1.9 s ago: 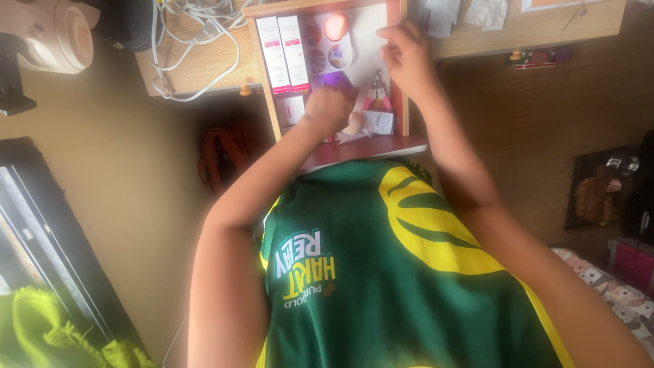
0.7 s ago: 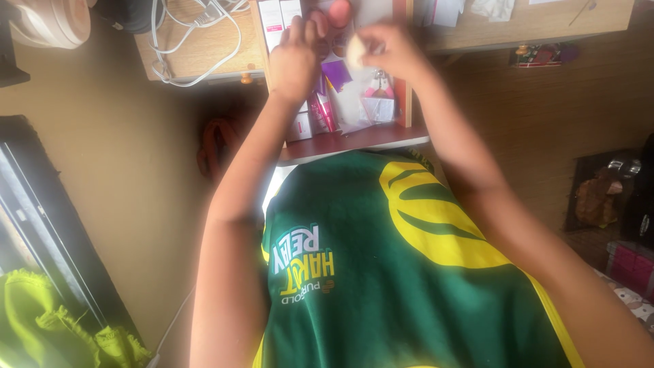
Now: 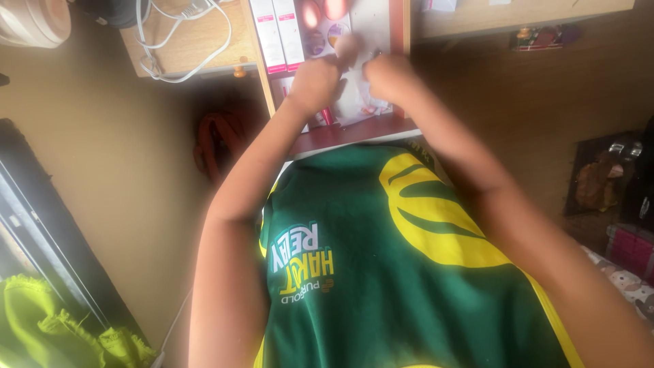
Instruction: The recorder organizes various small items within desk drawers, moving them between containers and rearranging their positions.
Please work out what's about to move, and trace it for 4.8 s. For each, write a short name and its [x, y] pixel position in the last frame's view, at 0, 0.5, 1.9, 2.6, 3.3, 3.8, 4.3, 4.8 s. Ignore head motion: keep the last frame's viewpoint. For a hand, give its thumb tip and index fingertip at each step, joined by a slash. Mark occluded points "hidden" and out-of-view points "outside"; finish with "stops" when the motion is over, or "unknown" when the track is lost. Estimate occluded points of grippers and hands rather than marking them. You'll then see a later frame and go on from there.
pink-handled nail clippers: [381, 89] [381, 89] [373, 98] [414, 60] [393, 85] [384, 92] stops
orange and yellow packet: hidden hidden hidden hidden hidden [392, 15] [366, 20] [375, 31]
small silvery white sachet: [374, 99] [354, 74] hidden [336, 84] [348, 102] stops
left hand: [340, 76]/[341, 61] [340, 65]/[342, 62] [348, 85]/[360, 65] [385, 84]/[386, 61] [371, 31]/[359, 27] [365, 37]/[352, 5] [342, 65]/[344, 45] [341, 52]/[332, 48]
right hand: [379, 84]/[374, 80] [362, 78]/[362, 62] [379, 93]/[381, 61] [421, 54]/[424, 30] [402, 91]/[402, 82] [398, 21]/[398, 14] [373, 36]/[381, 14] [399, 46]/[395, 39]

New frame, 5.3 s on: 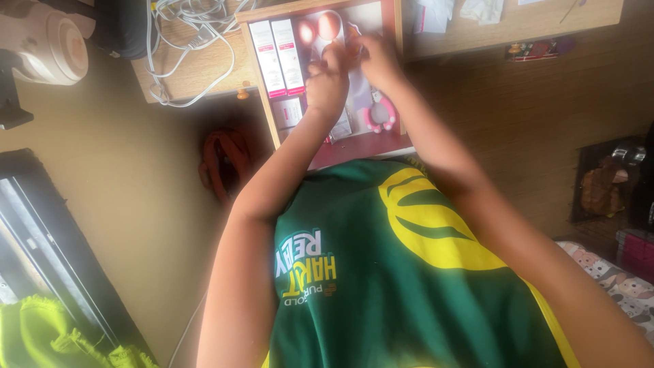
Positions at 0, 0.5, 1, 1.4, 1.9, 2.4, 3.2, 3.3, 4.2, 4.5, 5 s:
coral pink makeup sponge: [328, 26] [328, 26] [328, 26] [328, 26] [328, 26] [328, 26] [328, 26] [328, 26] [358, 18] [367, 19] [351, 27]
orange and yellow packet: [353, 43] [342, 42] [351, 40] [352, 49] [352, 59] [346, 45] hidden hidden [351, 59] [354, 67] [334, 40]
left hand: [331, 71]/[330, 45] [334, 75]/[330, 58] [337, 73]/[335, 53] [335, 75]/[327, 54] [333, 73]/[333, 51] [331, 69]/[331, 39] [330, 73]/[337, 45] [330, 74]/[336, 49] [335, 76]/[333, 51] [343, 72]/[336, 57] [337, 77]/[334, 61]
right hand: [367, 55]/[353, 45] [355, 56]/[353, 36] [355, 49]/[354, 35] [357, 54]/[351, 47] [357, 54]/[347, 43] [350, 46]/[342, 27] [349, 51]/[348, 38] [349, 52]/[350, 37] [368, 26]/[364, 31] [377, 30]/[374, 23] [353, 41]/[366, 34]

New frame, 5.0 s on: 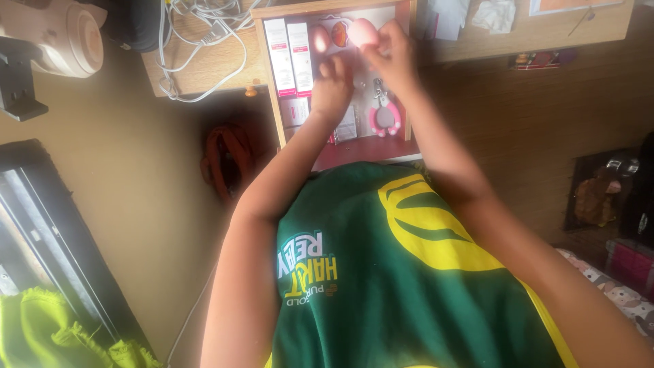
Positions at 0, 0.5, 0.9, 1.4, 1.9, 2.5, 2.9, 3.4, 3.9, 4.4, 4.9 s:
beige makeup sponge: hidden hidden [324, 87] [324, 87] [324, 84] [330, 75] [333, 68] [338, 61] [332, 70] stops
coral pink makeup sponge: [363, 34] [341, 36] [336, 41] stops
pink-handled nail clippers: [384, 112] [384, 112] [384, 112] [384, 112] [373, 98] [359, 24] [365, 22] stops
orange and yellow packet: [342, 43] [336, 71] [329, 98] stops
clear plastic sponge holder: [335, 45] [334, 52] [330, 62] stops
left hand: [344, 80]/[342, 64] [338, 83]/[336, 60] [318, 83]/[306, 87] [290, 91]/[279, 98] [341, 106]/[333, 85] [348, 72]/[353, 42] [353, 95]/[354, 58] [342, 90]/[343, 82] [341, 121]/[342, 115] [342, 118]/[330, 103] [340, 128]/[333, 127]
right hand: [363, 46]/[376, 39] [348, 48]/[353, 17] [403, 56]/[417, 60] [397, 78]/[426, 38] [384, 82]/[381, 71] [373, 38]/[364, 25] [384, 57]/[370, 45] [358, 113]/[364, 108] [371, 102]/[369, 103] [374, 94]/[372, 88] [356, 100]/[371, 102]

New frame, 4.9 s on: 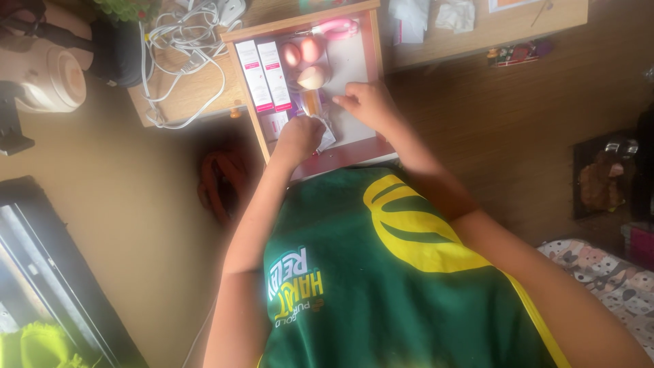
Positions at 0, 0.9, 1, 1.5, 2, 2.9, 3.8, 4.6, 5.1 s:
wooden drawer with white bottom: [312, 90] [312, 90] [312, 90] [313, 94] [315, 94] [315, 97] [315, 97] [302, 98] [305, 135]
small silvery white sachet: [325, 135] [305, 205] stops
small white box: [411, 27] [411, 27] [411, 27] [408, 23] [411, 22] [355, 53] [294, 144] [292, 218] [292, 218]
left hand: [325, 129]/[319, 129] [293, 115]/[284, 113] [290, 115]/[281, 114] [278, 115]/[271, 112] [282, 116]/[273, 116] [324, 142]/[321, 140] [268, 141]/[269, 140] [254, 137]/[243, 121] [262, 173]/[253, 160]
right hand: [336, 99]/[351, 100] [363, 80]/[366, 79] [390, 55]/[400, 62] [416, 35]/[429, 22] [398, 26]/[427, 14] [362, 57]/[361, 47] [284, 134]/[281, 131] [346, 107]/[356, 85] [362, 148]/[368, 135]

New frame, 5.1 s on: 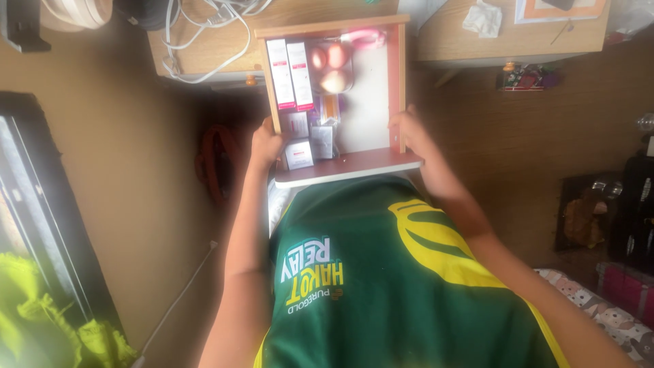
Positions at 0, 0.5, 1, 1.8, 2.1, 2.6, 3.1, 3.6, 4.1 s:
wooden drawer with white bottom: [337, 100] [338, 145] [302, 169] [311, 173] [314, 174] [314, 179] [316, 171] [313, 164] [312, 162]
wooden drawer with dark contents: hidden hidden [263, 64] [266, 77] [275, 74] [279, 94] stops
left hand: [290, 133]/[280, 120] [300, 172]/[296, 164] [276, 193]/[272, 187] [282, 188]/[281, 188] [286, 192]/[287, 193] [284, 197]/[285, 193] [285, 187]/[287, 186] [283, 181]/[283, 177] [281, 177]/[283, 172]
right hand: [391, 122]/[396, 111] [389, 155]/[393, 144] [341, 99]/[339, 101] [275, 96]/[275, 82] [276, 94]/[276, 74] [278, 125]/[283, 109] [292, 95]/[290, 93] [296, 72]/[294, 76] [294, 75]/[295, 76]

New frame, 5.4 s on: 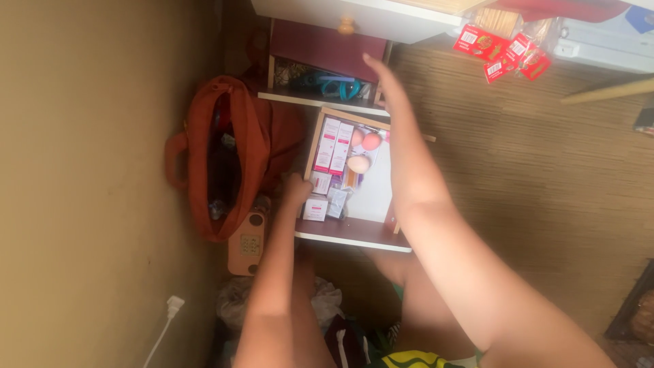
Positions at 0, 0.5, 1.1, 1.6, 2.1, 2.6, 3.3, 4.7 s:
wooden drawer with white bottom: [356, 179] [361, 180] [357, 175] [344, 117] [346, 99] [352, 97] [339, 77] [339, 21]
left hand: [307, 185]/[306, 179] [308, 187]/[309, 182] [297, 191]/[294, 181] [279, 141]/[278, 139] [276, 122]/[276, 122] [280, 108]/[281, 107] [273, 71]/[274, 67] [315, 108]/[315, 103]
right hand: [370, 60]/[376, 63] [356, 67]/[367, 72] [403, 177]/[415, 158] [407, 109]/[400, 105] [404, 83]/[394, 86] [410, 80]/[395, 84] [410, 43]/[412, 53] [372, 66]/[378, 59]

